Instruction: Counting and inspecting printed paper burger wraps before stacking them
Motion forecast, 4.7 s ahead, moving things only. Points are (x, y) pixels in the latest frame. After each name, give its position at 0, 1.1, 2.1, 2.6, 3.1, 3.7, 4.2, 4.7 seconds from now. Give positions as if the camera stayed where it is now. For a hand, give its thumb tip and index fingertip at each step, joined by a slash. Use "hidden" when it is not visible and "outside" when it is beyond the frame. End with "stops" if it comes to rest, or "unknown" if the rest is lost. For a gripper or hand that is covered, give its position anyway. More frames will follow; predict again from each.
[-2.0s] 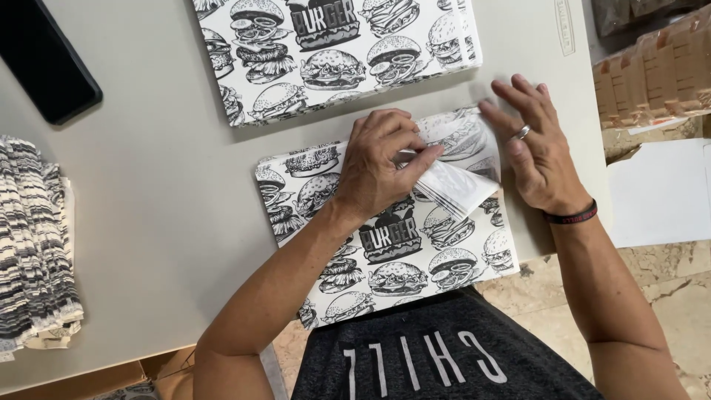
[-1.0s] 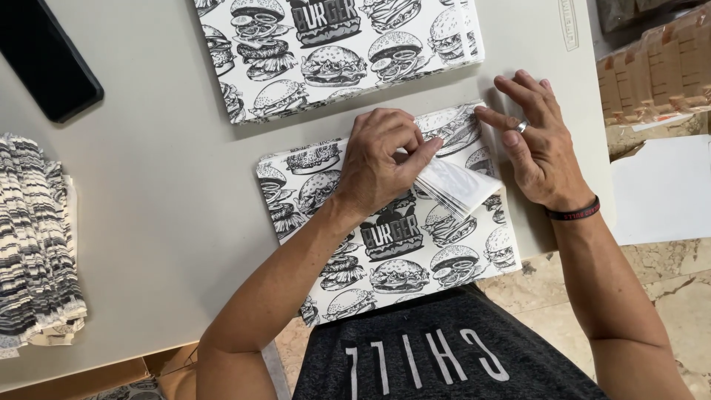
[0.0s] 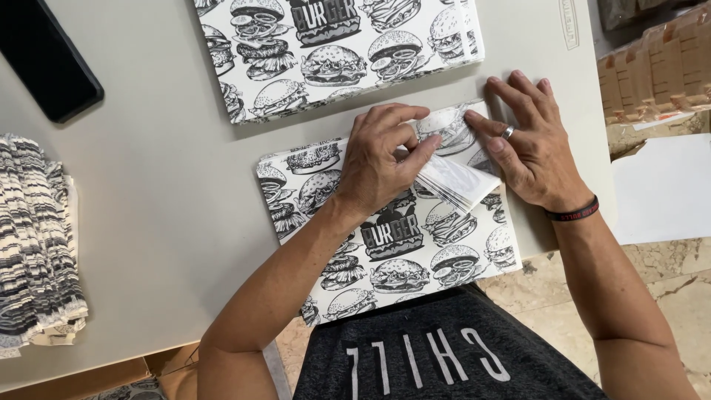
left hand: (436, 143)/(415, 155) (434, 140)/(413, 156) (434, 140)/(417, 152) (433, 138)/(413, 155) (434, 137)/(420, 125) (428, 151)/(440, 132) (428, 139)/(409, 159) (436, 143)/(414, 153)
right hand: (495, 143)/(470, 118) (499, 138)/(474, 115) (497, 146)/(464, 124) (504, 133)/(476, 113) (532, 144)/(499, 104) (497, 155)/(481, 142) (509, 133)/(479, 121) (497, 145)/(467, 125)

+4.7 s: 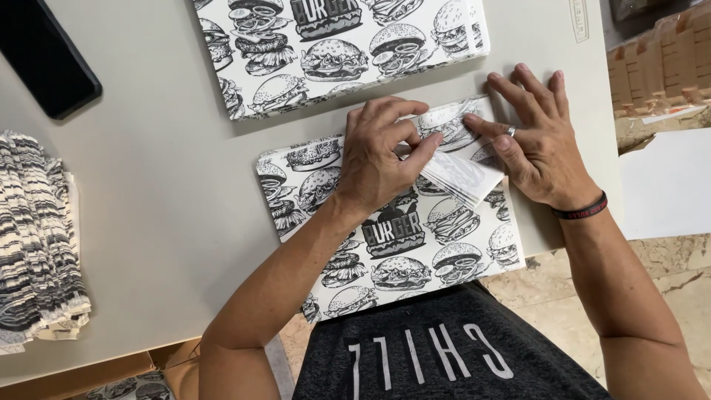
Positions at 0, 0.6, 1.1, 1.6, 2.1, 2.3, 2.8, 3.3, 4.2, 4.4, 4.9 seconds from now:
right hand: (500, 141)/(469, 121) (522, 128)/(487, 108) (501, 145)/(468, 121) (511, 130)/(481, 110) (501, 145)/(469, 118) (526, 127)/(491, 104) (504, 135)/(475, 114) (520, 126)/(485, 111) (511, 127)/(482, 112) (505, 135)/(477, 115) (520, 127)/(487, 109)

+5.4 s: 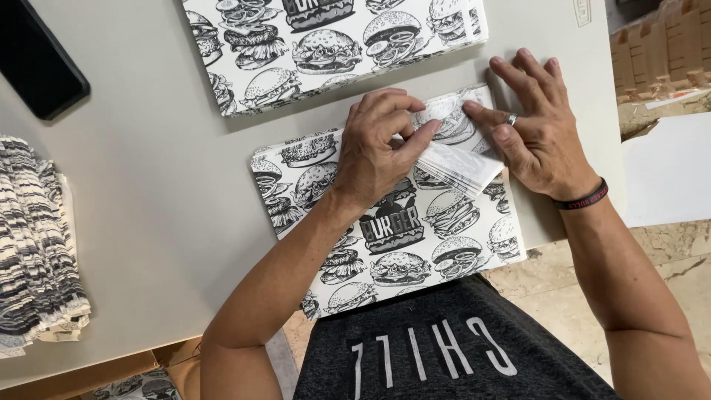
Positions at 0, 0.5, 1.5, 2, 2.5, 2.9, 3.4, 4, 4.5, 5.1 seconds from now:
left hand: (434, 129)/(410, 145) (432, 130)/(405, 145) (432, 126)/(412, 143) (434, 129)/(408, 142) (431, 126)/(409, 145) (437, 131)/(413, 130) (438, 148)/(436, 122) (425, 127)/(409, 149) (432, 130)/(414, 142) (433, 128)/(408, 148)
right hand: (499, 131)/(470, 107) (519, 119)/(483, 101) (512, 120)/(479, 102) (515, 130)/(477, 104) (510, 119)/(480, 103) (517, 133)/(482, 95) (502, 138)/(485, 134) (522, 114)/(490, 102) (494, 133)/(467, 112) (514, 120)/(481, 105)

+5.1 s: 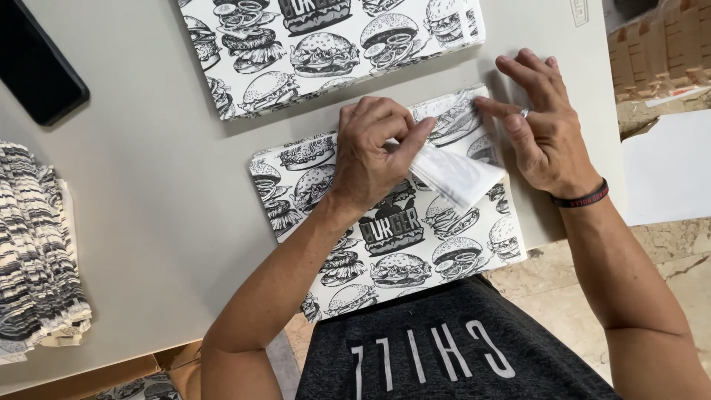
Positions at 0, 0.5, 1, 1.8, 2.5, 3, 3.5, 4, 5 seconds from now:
left hand: (430, 129)/(405, 149) (432, 130)/(408, 143) (428, 125)/(406, 148) (425, 124)/(403, 147) (428, 127)/(403, 146) (427, 125)/(406, 146) (428, 129)/(407, 144) (430, 133)/(432, 118) (443, 144)/(445, 126)
right hand: (511, 119)/(478, 104) (499, 135)/(466, 112) (502, 119)/(475, 101) (507, 117)/(476, 103) (518, 111)/(483, 99) (501, 125)/(470, 106) (475, 118)/(478, 121) (468, 127)/(486, 130) (471, 124)/(489, 134)

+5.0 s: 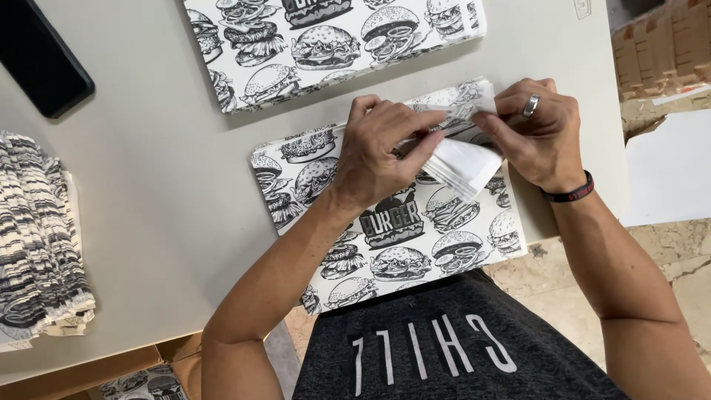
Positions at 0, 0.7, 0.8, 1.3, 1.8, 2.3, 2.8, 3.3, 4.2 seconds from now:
left hand: (443, 136)/(445, 118) (439, 156)/(441, 152) (442, 146)/(440, 125) (412, 123)/(412, 147) (434, 123)/(421, 129) (422, 117)/(404, 140) (434, 120)/(413, 134) stops
right hand: (471, 117)/(490, 127) (477, 115)/(492, 122) (476, 120)/(492, 128) (517, 117)/(486, 95) (490, 127)/(460, 111) (512, 102)/(479, 95) (489, 122)/(465, 106) (495, 106)/(473, 93) (498, 109)/(468, 102)

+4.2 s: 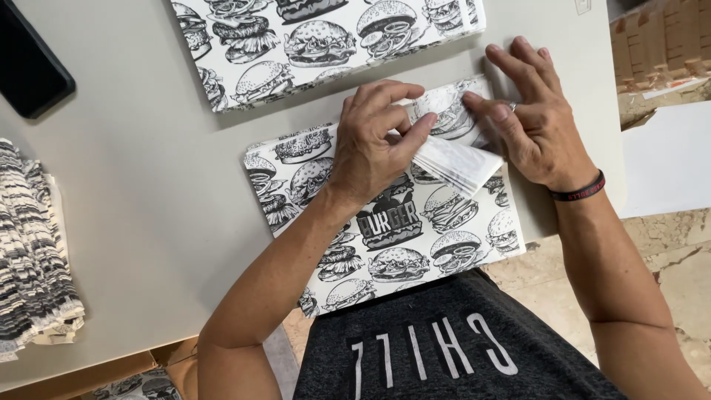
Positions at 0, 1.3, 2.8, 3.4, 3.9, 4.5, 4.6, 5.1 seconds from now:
left hand: (429, 120)/(409, 139) (426, 117)/(402, 138) (434, 120)/(413, 115) (430, 121)/(412, 139) (431, 122)/(411, 136) (438, 131)/(432, 102) (415, 145)/(412, 107) (285, 209)/(295, 189)
right hand: (499, 109)/(468, 101) (519, 100)/(479, 94) (540, 116)/(491, 80) (503, 103)/(473, 95) (504, 123)/(463, 105) (483, 132)/(481, 137) (483, 140)/(476, 145) (500, 126)/(506, 146)

